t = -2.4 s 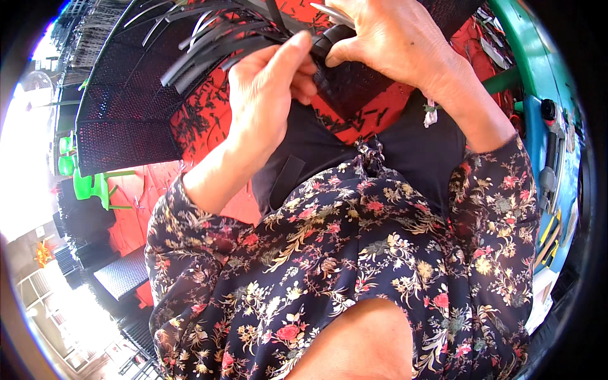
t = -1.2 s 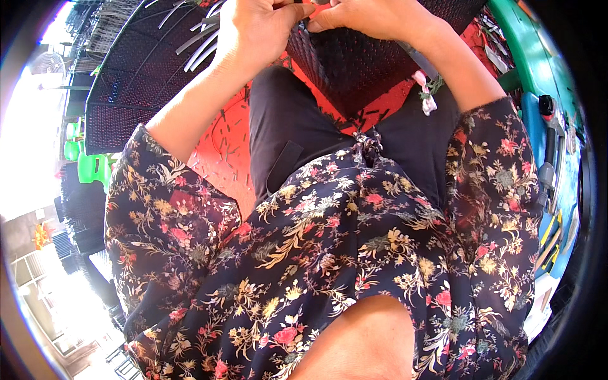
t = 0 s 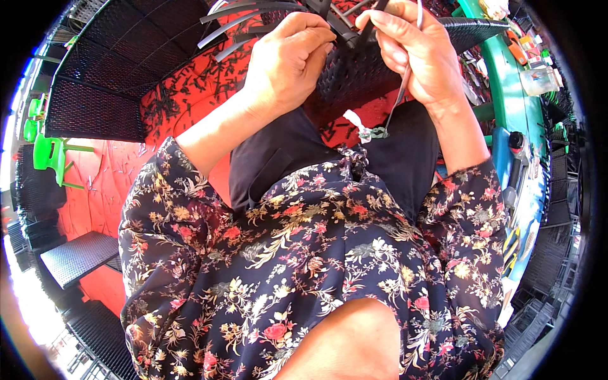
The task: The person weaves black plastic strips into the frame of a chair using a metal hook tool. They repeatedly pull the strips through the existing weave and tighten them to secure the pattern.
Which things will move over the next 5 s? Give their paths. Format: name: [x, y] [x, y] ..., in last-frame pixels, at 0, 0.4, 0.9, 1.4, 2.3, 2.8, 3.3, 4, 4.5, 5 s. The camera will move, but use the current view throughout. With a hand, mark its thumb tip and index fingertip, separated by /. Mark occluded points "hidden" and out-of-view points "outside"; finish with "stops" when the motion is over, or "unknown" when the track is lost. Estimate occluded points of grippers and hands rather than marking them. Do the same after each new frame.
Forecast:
metal hook tool with ribbon tassel: [408, 72] [425, 97] [427, 95] [420, 95] [399, 71] [366, 38] [393, 70] [410, 115] hidden hidden
black woven chair frame: [359, 59] [370, 57] [366, 56] [354, 63] [354, 63] [354, 63] [350, 65] [350, 65] [347, 62] [344, 62]
black plastic weaving strip: [370, 24] [406, 25] [389, 49] [385, 57] [350, 31] [344, 31] [337, 35] [325, 43] [323, 41] [326, 36]
left hand: [323, 45]/[332, 36] [342, 53]/[343, 44] [338, 56]/[338, 45] [334, 81]/[335, 71] [325, 62]/[320, 56] [331, 50]/[314, 62] [315, 35]/[308, 53] [313, 36]/[311, 53] [312, 35]/[310, 53] [308, 53]/[314, 52]
right hand: [375, 12]/[382, 19] [415, 41]/[401, 31] [389, 64]/[383, 52] [382, 69]/[381, 58] outside/[357, 1] outside [356, 15]/[357, 25] [385, 72]/[378, 71] [503, 152]/[504, 152] [499, 183]/[502, 180]

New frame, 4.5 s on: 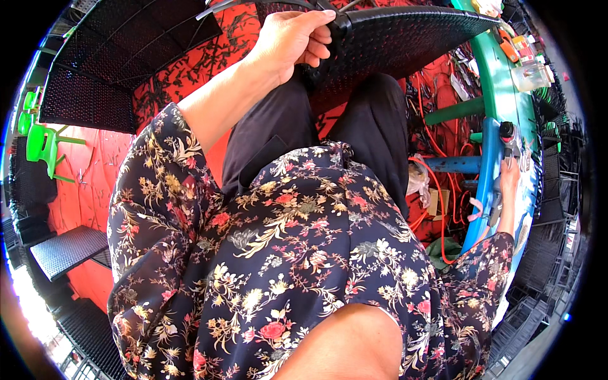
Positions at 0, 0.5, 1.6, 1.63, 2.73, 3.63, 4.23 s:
black woven chair frame: [366, 46] [364, 45] [386, 48] [387, 49] [396, 41] [393, 54] [390, 49]
black plastic weaving strip: [342, 21] [346, 17] [393, 10] [395, 8] [389, 56] [398, 48] [392, 38]
left hand: [331, 14]/[326, 32] [325, 31]/[331, 31] [360, 57]/[368, 40] [361, 58]/[369, 41] [361, 51]/[368, 39] [370, 53]/[376, 39] [368, 44]/[374, 36]
right hand: [503, 159]/[504, 158] [496, 187]/[499, 186] outside outside [393, 65]/[395, 50] [407, 57]/[402, 39] [394, 46]/[396, 26]

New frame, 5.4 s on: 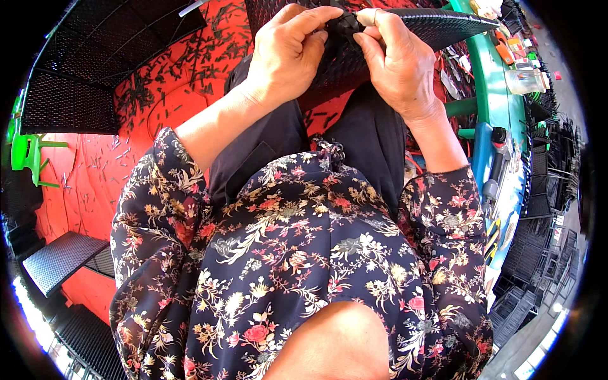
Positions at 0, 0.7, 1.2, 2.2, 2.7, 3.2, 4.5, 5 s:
black woven chair frame: [347, 57] [358, 47] [353, 40] [364, 50] [359, 50] [335, 54] [334, 82] [330, 82]
black plastic weaving strip: [350, 25] [372, 23] [368, 1] [373, 35] [371, 57] [335, 38] [311, 39] [307, 42]
left hand: [316, 32]/[334, 12] [346, 25]/[362, 0] [344, 9]/outside [347, 25]/[347, 9] [339, 30]/[330, 31] outside [276, 12]/outside [291, 36]/[299, 29]
right hand: [360, 35]/[360, 14] [372, 30]/[391, 26] [368, 7]/outside [377, 44]/[400, 38] [358, 66]/[382, 39] [331, 61]/[335, 13] [308, 58]/[323, 24] [308, 58]/[318, 24]

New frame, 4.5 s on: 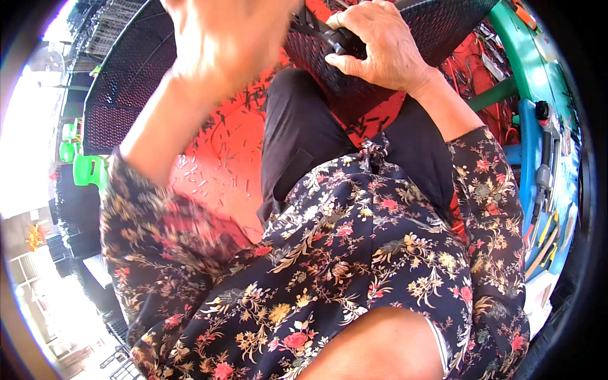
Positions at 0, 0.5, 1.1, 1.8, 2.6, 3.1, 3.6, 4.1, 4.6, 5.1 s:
black woven chair frame: [366, 81] [361, 81] [356, 82] [352, 78] [346, 64] [355, 53] [366, 65] [370, 74] [359, 73] [365, 70]
black plastic weaving strip: [328, 40] [327, 44] [323, 39] [325, 44] [310, 32] [334, 58] [336, 59] [334, 40] [328, 51] [292, 35]
left hand: [280, 19]/[287, 3] [308, 41]/[314, 33] [307, 43]/[295, 26] [312, 34]/[299, 28] [303, 4]/outside [345, 139]/[350, 131] [336, 86]/[326, 80] [325, 32]/[321, 57] [315, 43]/[310, 76] [263, 26]/[274, 53]
right hand: [333, 60]/[337, 22] [333, 60]/[331, 23] [331, 64]/[336, 28] [336, 71]/[342, 38] [322, 37]/[332, 31] [313, 16]/[333, 16] [352, 50]/[335, 6] [343, 53]/[347, 25] [350, 71]/[354, 36] [331, 34]/[316, 12]

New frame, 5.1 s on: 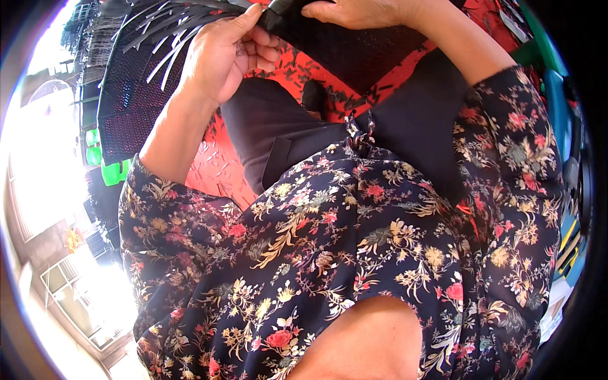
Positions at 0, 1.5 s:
black woven chair frame: [356, 46] [350, 35]
black plastic weaving strip: [272, 17] [255, 8]
left hand: [238, 12]/[254, 38] [254, 19]/outside
right hand: [312, 11]/outside outside

